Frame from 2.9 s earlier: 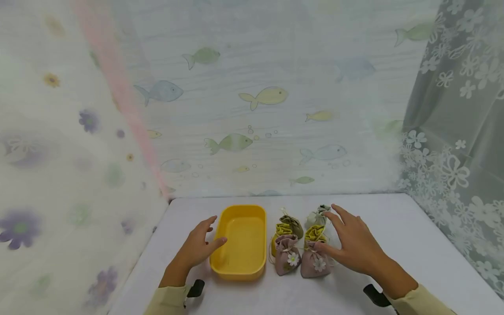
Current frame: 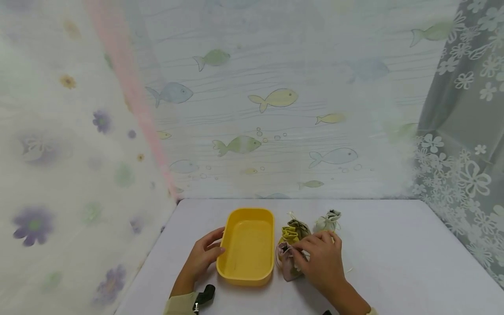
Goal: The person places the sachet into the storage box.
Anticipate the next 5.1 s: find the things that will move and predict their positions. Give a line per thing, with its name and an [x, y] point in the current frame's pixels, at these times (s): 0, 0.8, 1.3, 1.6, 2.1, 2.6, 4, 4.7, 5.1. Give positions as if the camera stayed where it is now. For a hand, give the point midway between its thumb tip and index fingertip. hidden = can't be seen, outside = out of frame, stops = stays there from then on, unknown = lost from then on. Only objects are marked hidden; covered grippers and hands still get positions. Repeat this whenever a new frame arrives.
pink drawstring sachet with white flower: [287, 262] [284, 252] [283, 246] [276, 241] [267, 232] [257, 230] [245, 224] stops
right hand: [289, 249] [288, 241] [287, 235] [280, 229] [268, 219] [257, 215] [243, 213] [243, 215] [249, 215]

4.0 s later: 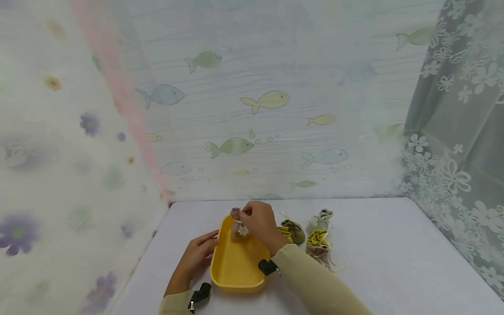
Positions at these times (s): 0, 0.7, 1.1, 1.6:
right hand: [237, 215] [237, 218] [243, 217] [248, 220]

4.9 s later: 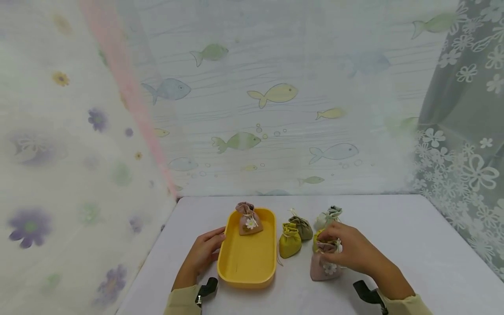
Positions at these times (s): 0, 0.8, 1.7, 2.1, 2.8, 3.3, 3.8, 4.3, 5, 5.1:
pink drawstring sachet with white flower: [324, 265] [324, 265] [322, 263] [318, 261] [310, 252] [302, 248] [294, 244] [285, 237] [273, 226] [272, 224]
right hand: [317, 250] [319, 249] [320, 249] [315, 246] [309, 238] [300, 234] [292, 230] [281, 220] [271, 210] [269, 209]

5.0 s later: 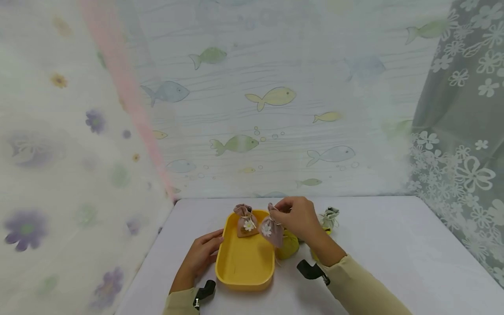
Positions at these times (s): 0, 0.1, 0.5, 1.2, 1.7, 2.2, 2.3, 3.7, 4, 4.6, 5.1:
pink drawstring sachet with white flower: [272, 228] [270, 227] [268, 223] [264, 223] [265, 220] [264, 224] stops
right hand: [269, 212] [267, 211] [266, 205] [261, 207] [263, 203] [258, 211] [258, 211] [264, 215] [270, 217] [281, 226] [281, 228]

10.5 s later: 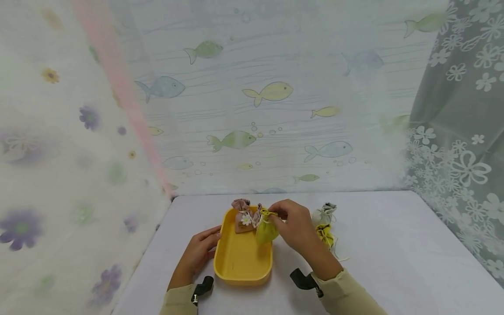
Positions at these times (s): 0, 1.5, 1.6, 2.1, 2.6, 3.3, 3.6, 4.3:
yellow drawstring sachet: [266, 229] [243, 233] [242, 234] [241, 238] stops
right hand: [266, 214] [241, 219] [239, 220] [236, 222] [234, 224] [236, 222] [239, 221] [250, 224]

